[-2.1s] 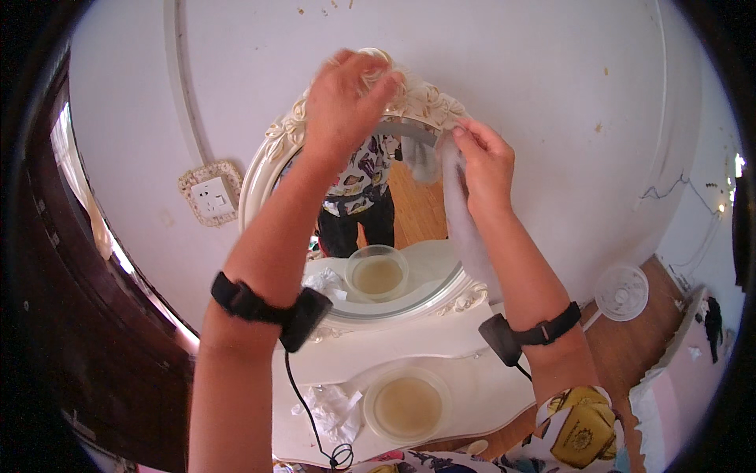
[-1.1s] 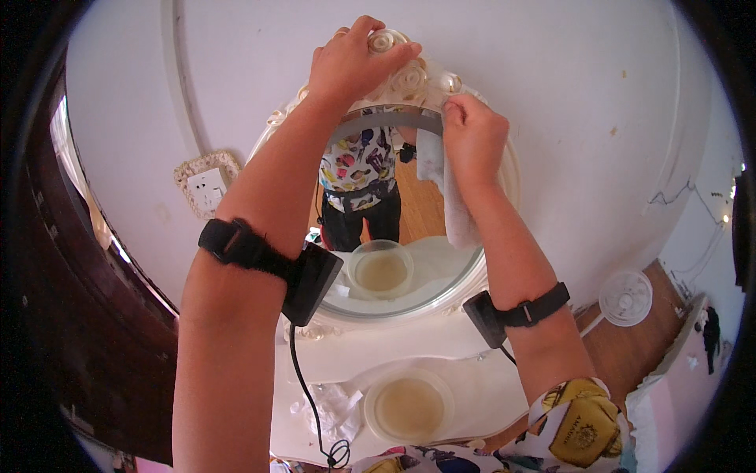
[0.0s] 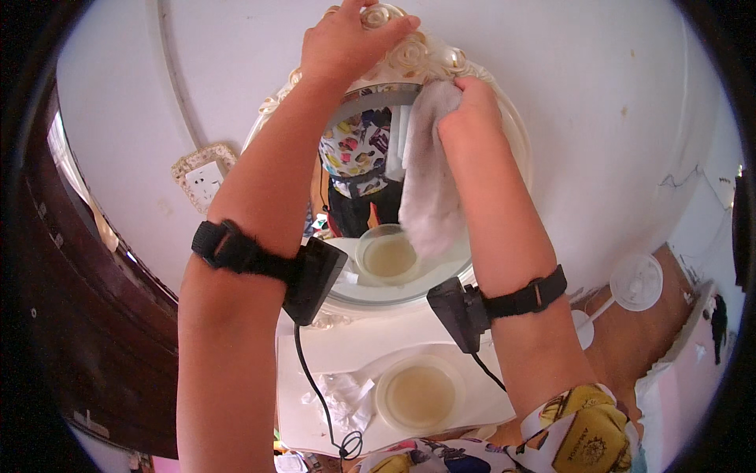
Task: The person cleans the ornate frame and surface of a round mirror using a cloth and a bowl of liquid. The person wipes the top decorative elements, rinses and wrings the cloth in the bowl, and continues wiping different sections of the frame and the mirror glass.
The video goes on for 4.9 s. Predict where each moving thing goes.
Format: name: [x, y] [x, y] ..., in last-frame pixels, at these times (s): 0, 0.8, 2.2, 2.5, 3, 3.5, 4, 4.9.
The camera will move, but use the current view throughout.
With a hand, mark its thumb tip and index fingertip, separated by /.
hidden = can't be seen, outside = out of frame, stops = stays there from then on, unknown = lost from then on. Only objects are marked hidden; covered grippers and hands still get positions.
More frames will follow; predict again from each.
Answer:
light grey cleaning cloth: [431, 169] [445, 186] [454, 161] [456, 186] [490, 129] [478, 147] [496, 145] [502, 148]
left hand: [418, 27]/[373, 9] [408, 30]/[365, 13] [412, 29]/[368, 13] [410, 25]/[367, 9] [405, 28]/[363, 15] [401, 28]/[365, 13] [395, 27]/[359, 12] [402, 20]/[360, 8]
right hand: [458, 78]/[450, 74] [455, 115]/[459, 108] [460, 83]/[475, 67] [473, 89]/[480, 73] [463, 42]/[463, 32] [455, 54]/[451, 57] [495, 90]/[499, 79] [491, 83]/[499, 82]

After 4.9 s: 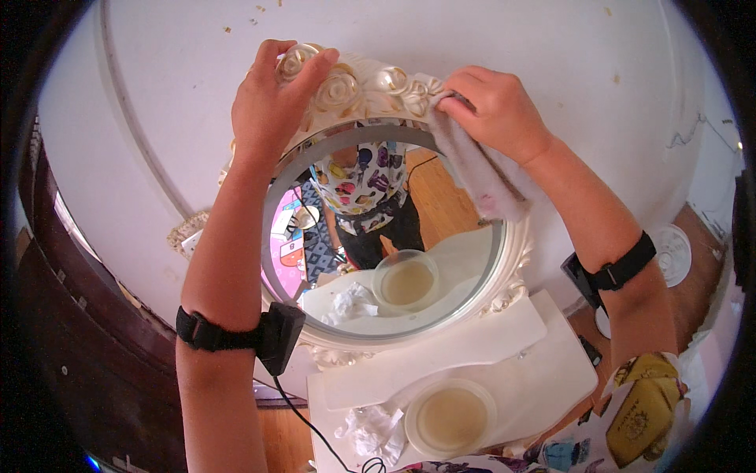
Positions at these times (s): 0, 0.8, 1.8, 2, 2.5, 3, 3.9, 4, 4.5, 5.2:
light grey cleaning cloth: [478, 166] [468, 165] [490, 175] [480, 169] [458, 182] [469, 179] [476, 175] [470, 227] [384, 272] [386, 207]
left hand: [329, 56]/[294, 53] [315, 47]/[282, 46] [314, 52]/[281, 51] [318, 52]/[285, 51] [326, 54]/[290, 52] [313, 60]/[286, 55] [376, 237]/[364, 209] [384, 265]/[370, 237] [374, 273]/[380, 267] [271, 248]/[247, 239]
right hand: [450, 95]/[460, 91] [445, 78]/[457, 74] [487, 96]/[488, 99] [449, 90]/[453, 88] [444, 91]/[437, 77] [450, 82]/[444, 89] [471, 128]/[486, 132] [465, 166]/[476, 172] [399, 209]/[388, 198] [404, 175]/[415, 153]

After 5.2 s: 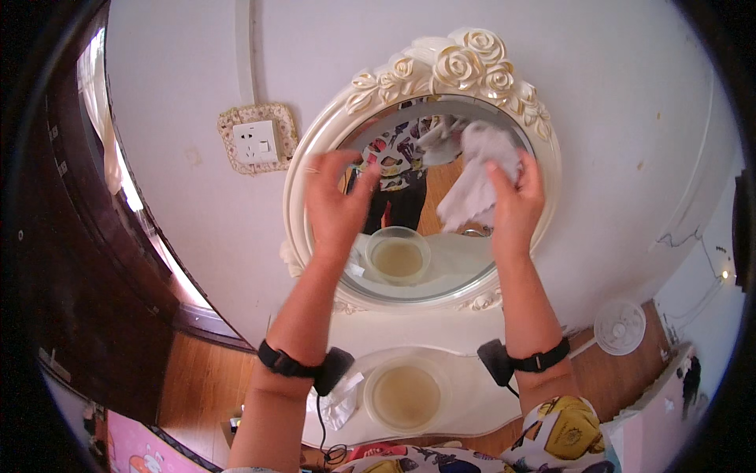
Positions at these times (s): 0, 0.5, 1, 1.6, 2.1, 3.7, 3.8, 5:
light grey cleaning cloth: [478, 171] [456, 107] [357, 154] [338, 267] [369, 290] [483, 137] [489, 142] [358, 301]
left hand: [360, 160]/[336, 142] [308, 133]/[315, 144] [306, 133]/[309, 141] [304, 125]/[311, 127] [312, 131]/[313, 131] [329, 151]/[307, 128] [328, 149]/[307, 127] [314, 142]/[297, 133]
right hand: [507, 154]/[518, 143] [435, 116]/[450, 104] [341, 165]/[343, 151] [336, 281]/[331, 270] [373, 286]/[371, 276] [507, 134]/[504, 123] [514, 138]/[511, 128] [371, 297]/[371, 297]

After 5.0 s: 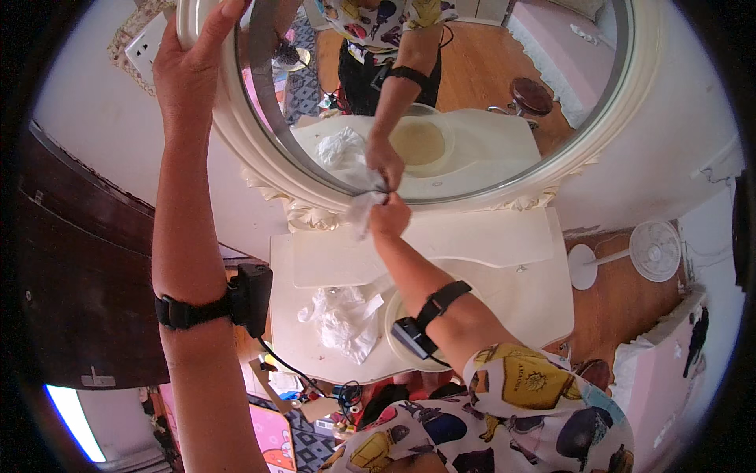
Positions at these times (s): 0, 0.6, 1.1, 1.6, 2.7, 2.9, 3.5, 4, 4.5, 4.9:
light grey cleaning cloth: [366, 207] [338, 31] [377, 195] [381, 212] outside outside [434, 86] outside [599, 76] [538, 167]
left hand: [225, 5]/[210, 7] outside outside outside [411, 50]/outside outside [417, 130]/[429, 109] outside [588, 116]/[606, 89] [528, 184]/[537, 165]
right hand: [382, 201]/[382, 200] [380, 49]/[368, 20] [391, 206]/[384, 199] [404, 205]/[405, 198] outside outside [441, 119]/[442, 104] outside [597, 100]/[604, 85] [530, 172]/[531, 172]

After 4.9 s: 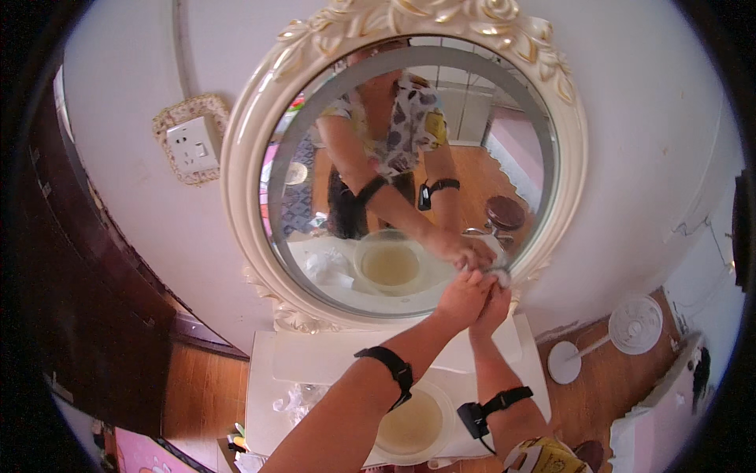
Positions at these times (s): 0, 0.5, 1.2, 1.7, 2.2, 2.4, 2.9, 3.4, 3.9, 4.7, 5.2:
light grey cleaning cloth: [494, 278] [398, 291] [280, 158] [348, 304] [447, 322] [430, 359] [407, 419] [398, 423] [407, 425] [407, 422] [423, 419]
left hand: [484, 294]/[491, 277] [397, 313]/[407, 293] [285, 226]/[277, 181] [353, 336]/[345, 312] [432, 346]/[432, 326] [406, 359]/[407, 354] [390, 416]/[388, 408] [394, 408]/[400, 412] [407, 404]/[413, 411] [401, 410]/[405, 409] [423, 417]/[419, 403]
right hand: [487, 283]/[489, 283] [407, 300]/[407, 297] [287, 186]/[285, 177] [355, 322]/[357, 319] [456, 330]/[453, 319] [444, 357]/[441, 348] [425, 414]/[428, 411] [396, 417]/[397, 421] [408, 405]/[412, 414] [413, 409]/[403, 410] [425, 403]/[408, 403]

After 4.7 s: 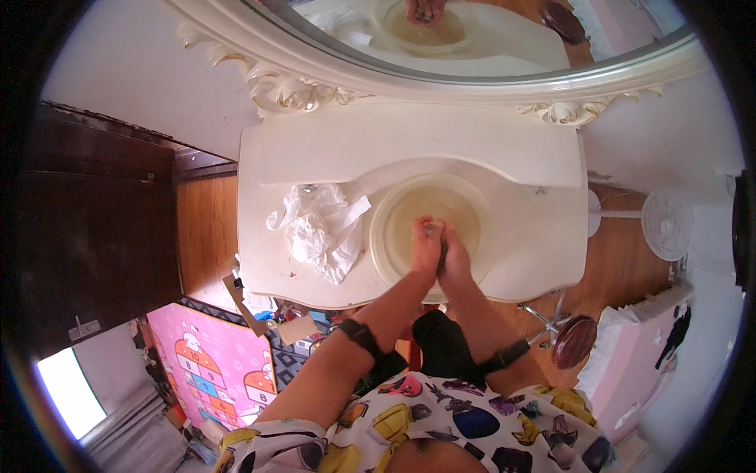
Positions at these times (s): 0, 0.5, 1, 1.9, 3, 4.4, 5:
light grey cleaning cloth: [441, 242] [463, 242] [450, 243] [429, 244] hidden [440, 239] [436, 234]
left hand: [435, 224]/[439, 223] [465, 241]/[462, 218] [464, 230]/[459, 228] [423, 215]/[435, 218] [437, 216]/[445, 225] [438, 218]/[440, 215] [432, 222]/[427, 225]
right hand: [451, 225]/[437, 224] [467, 220]/[445, 215] [456, 222]/[440, 220] [423, 236]/[424, 245] [418, 238]/[424, 243] [457, 228]/[456, 237] [441, 237]/[445, 243]

